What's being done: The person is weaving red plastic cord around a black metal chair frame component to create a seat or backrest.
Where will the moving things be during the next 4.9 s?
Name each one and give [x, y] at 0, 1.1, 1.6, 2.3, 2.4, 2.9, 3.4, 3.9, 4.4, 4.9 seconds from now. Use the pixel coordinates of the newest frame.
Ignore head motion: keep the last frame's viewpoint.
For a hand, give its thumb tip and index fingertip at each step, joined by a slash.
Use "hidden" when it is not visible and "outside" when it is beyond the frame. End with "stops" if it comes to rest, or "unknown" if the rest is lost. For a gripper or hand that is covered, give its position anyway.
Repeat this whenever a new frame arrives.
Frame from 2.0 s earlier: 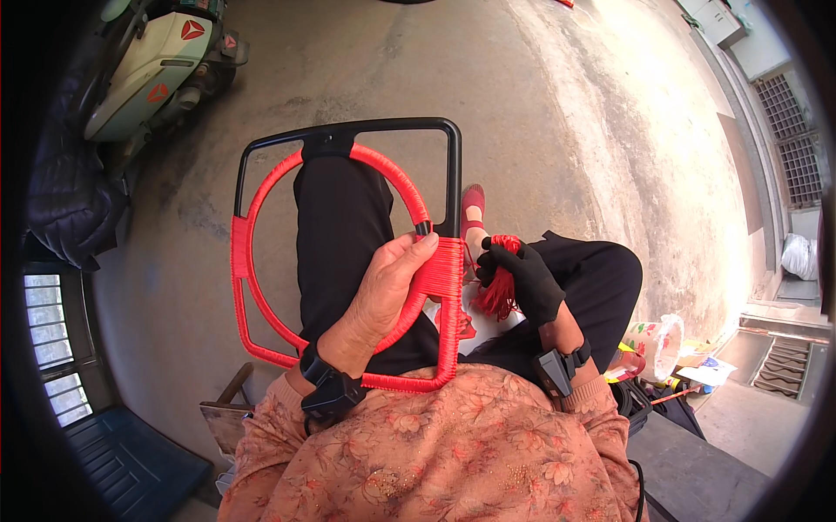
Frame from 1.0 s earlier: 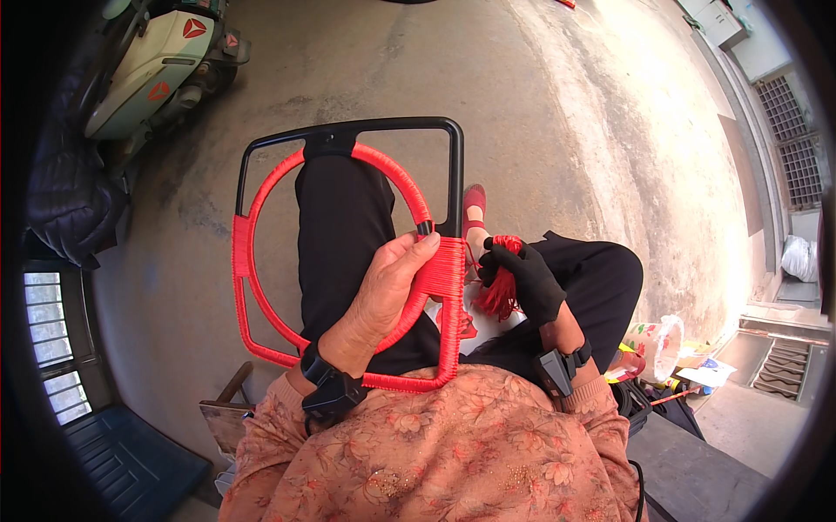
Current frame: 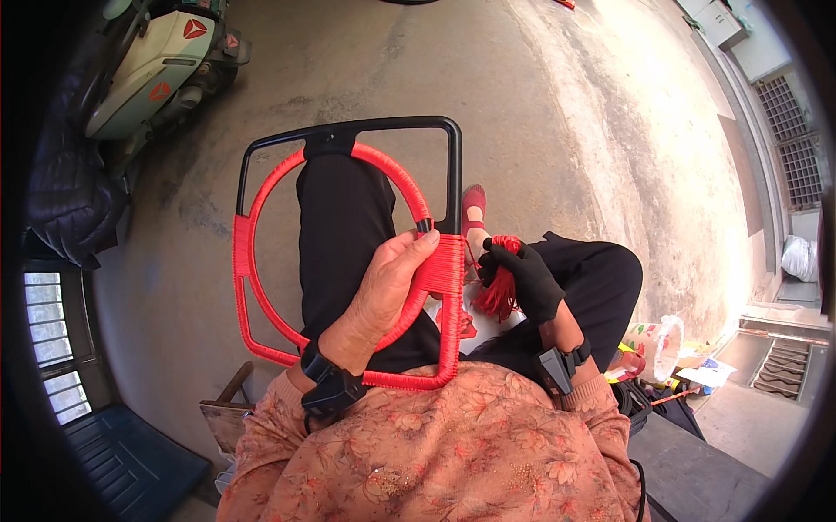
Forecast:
black metal chair frame wrapped in red cord: [346, 251] [346, 250] [345, 249] [330, 271] [329, 272] [346, 260] stops
bundle of red plastic cord: [500, 278] [500, 278] [501, 278] [609, 296] [625, 290] [551, 220] [443, 202] [425, 200] [418, 199] [521, 205]
left hand: [431, 231]/[449, 240] [430, 232]/[448, 240] [423, 228]/[441, 234] [434, 252]/[447, 253] [437, 252]/[447, 252] [405, 217]/[434, 217] [401, 222]/[414, 217] [397, 225]/[413, 210] [427, 235]/[432, 218] [405, 233]/[420, 218]
right hand: [495, 247]/[488, 251] [495, 247]/[487, 251] [496, 247]/[488, 246] [630, 251]/[617, 244] [652, 251]/[641, 244] [544, 206]/[548, 178] [495, 247]/[496, 238] [462, 234]/[446, 230] [449, 246]/[443, 231] [539, 233]/[535, 211]

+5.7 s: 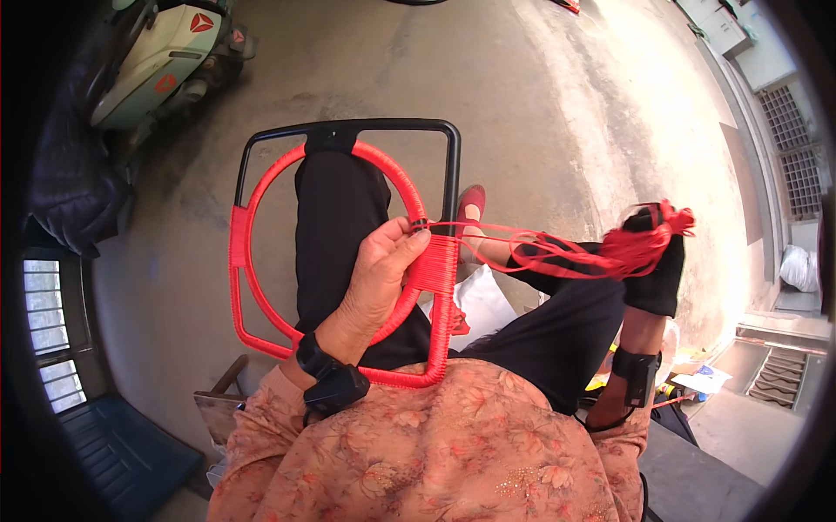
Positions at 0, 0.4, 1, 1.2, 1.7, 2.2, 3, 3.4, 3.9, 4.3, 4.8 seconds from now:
bundle of red plastic cord: [636, 244] [710, 272] [484, 273] [512, 260] [535, 253] [501, 248] [431, 239] [561, 268] [574, 267] [493, 280] [560, 250]
left hand: [423, 231]/[430, 227] [417, 230]/[424, 228] [414, 227]/[428, 221] [424, 235]/[433, 225] [425, 233]/[434, 243] [423, 233]/[436, 234] [396, 241]/[389, 213] [410, 229]/[399, 206] [441, 262]/[430, 232] [428, 261]/[423, 224] [430, 258]/[427, 228]
right hand: [662, 233]/[645, 201] [733, 254]/[723, 250] [466, 255]/[457, 256] [496, 234]/[481, 240] [532, 217]/[515, 225] [430, 308]/[421, 260] [429, 243]/[421, 174] [574, 257]/[578, 228] [589, 228]/[581, 221] [482, 264]/[469, 267] [565, 228]/[565, 221]

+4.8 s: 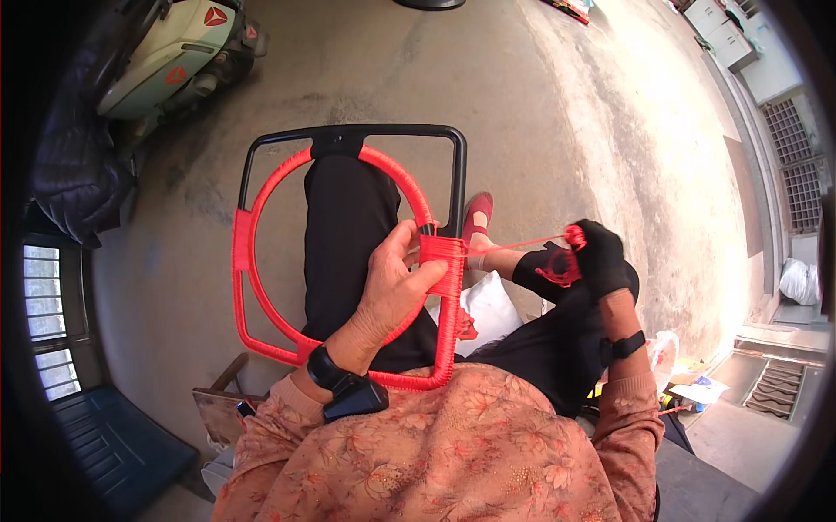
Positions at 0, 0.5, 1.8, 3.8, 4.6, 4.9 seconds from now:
bundle of red plastic cord: [566, 258] [484, 288] [502, 262] [493, 284] [519, 207] [445, 200]
left hand: [442, 262]/[439, 232] [428, 233]/[429, 227] [433, 241]/[438, 231] [439, 260]/[431, 258] [416, 232]/[448, 238] [405, 232]/[424, 224]
right hand: [571, 237]/[572, 229] [464, 269]/[454, 274] [534, 212]/[501, 215] [468, 254]/[465, 268] [520, 216]/[524, 193] [469, 247]/[466, 222]

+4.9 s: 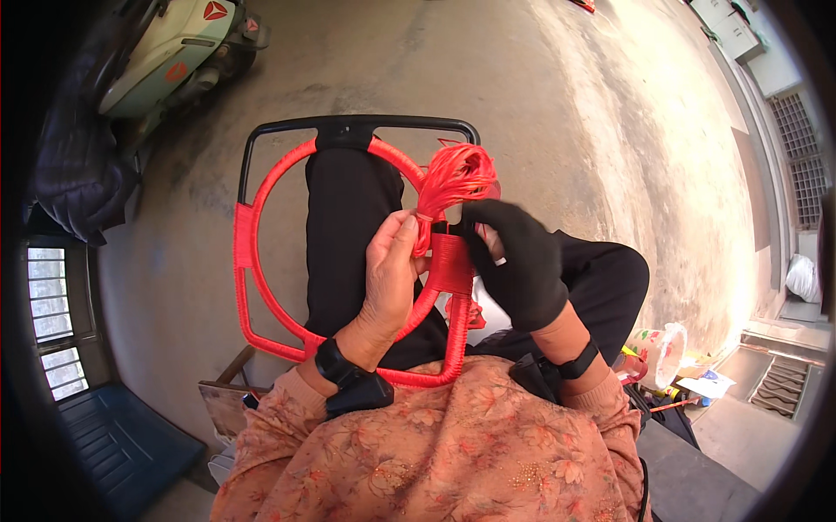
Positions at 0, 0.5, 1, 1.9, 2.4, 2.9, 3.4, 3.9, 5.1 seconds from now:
bundle of red plastic cord: [452, 187] [427, 205] [650, 245] [614, 256] [512, 274] [535, 271] [472, 244] [405, 217] [647, 232]
left hand: [410, 220]/[430, 211] [431, 235]/[440, 218] [433, 229]/[441, 223] [430, 227]/[435, 227] [434, 230]/[439, 227] [436, 229]/[442, 234] [431, 234]/[445, 223] [406, 224]/[419, 209] [429, 222]/[436, 224]
right hand: [477, 235]/[473, 209] [481, 235]/[471, 218] [669, 232]/[666, 221] [608, 242]/[608, 231] [504, 242]/[491, 238] [523, 235]/[514, 241] [451, 242]/[440, 218] [467, 218]/[476, 179] [656, 230]/[655, 221]

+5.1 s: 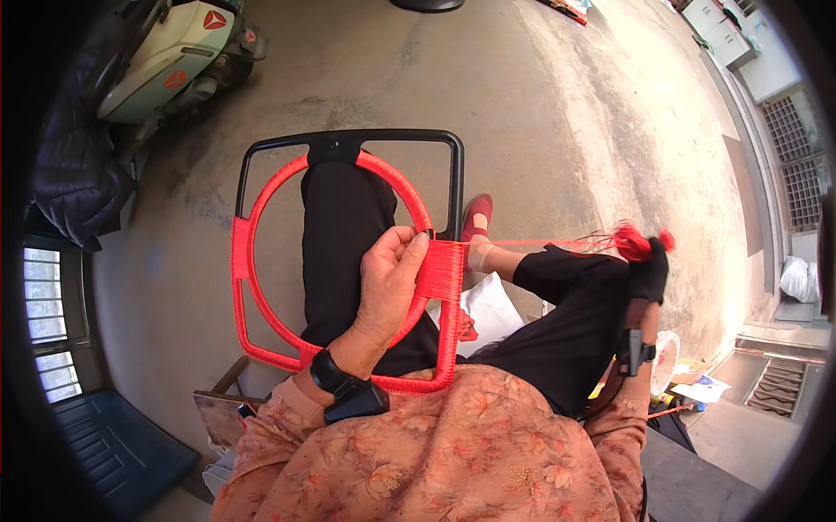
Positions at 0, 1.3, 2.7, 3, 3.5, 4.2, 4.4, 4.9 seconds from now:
bundle of red plastic cord: [636, 243] [501, 271] [533, 231] [636, 256] [515, 271] [661, 283] [642, 274] hidden
left hand: [423, 236]/[429, 239] [428, 241]/[438, 249] [422, 232]/[432, 233] [425, 235]/[430, 230] [427, 236]/[430, 236] [445, 248]/[456, 247] [430, 235]/[447, 238] [422, 243]/[432, 233]
right hand: [645, 240]/[644, 231] [532, 233]/[513, 241] [557, 247]/[560, 228] [674, 238]/[659, 224] [499, 251]/[491, 257] [695, 273]/[685, 276] [668, 263]/[656, 252] [441, 262]/[448, 204]

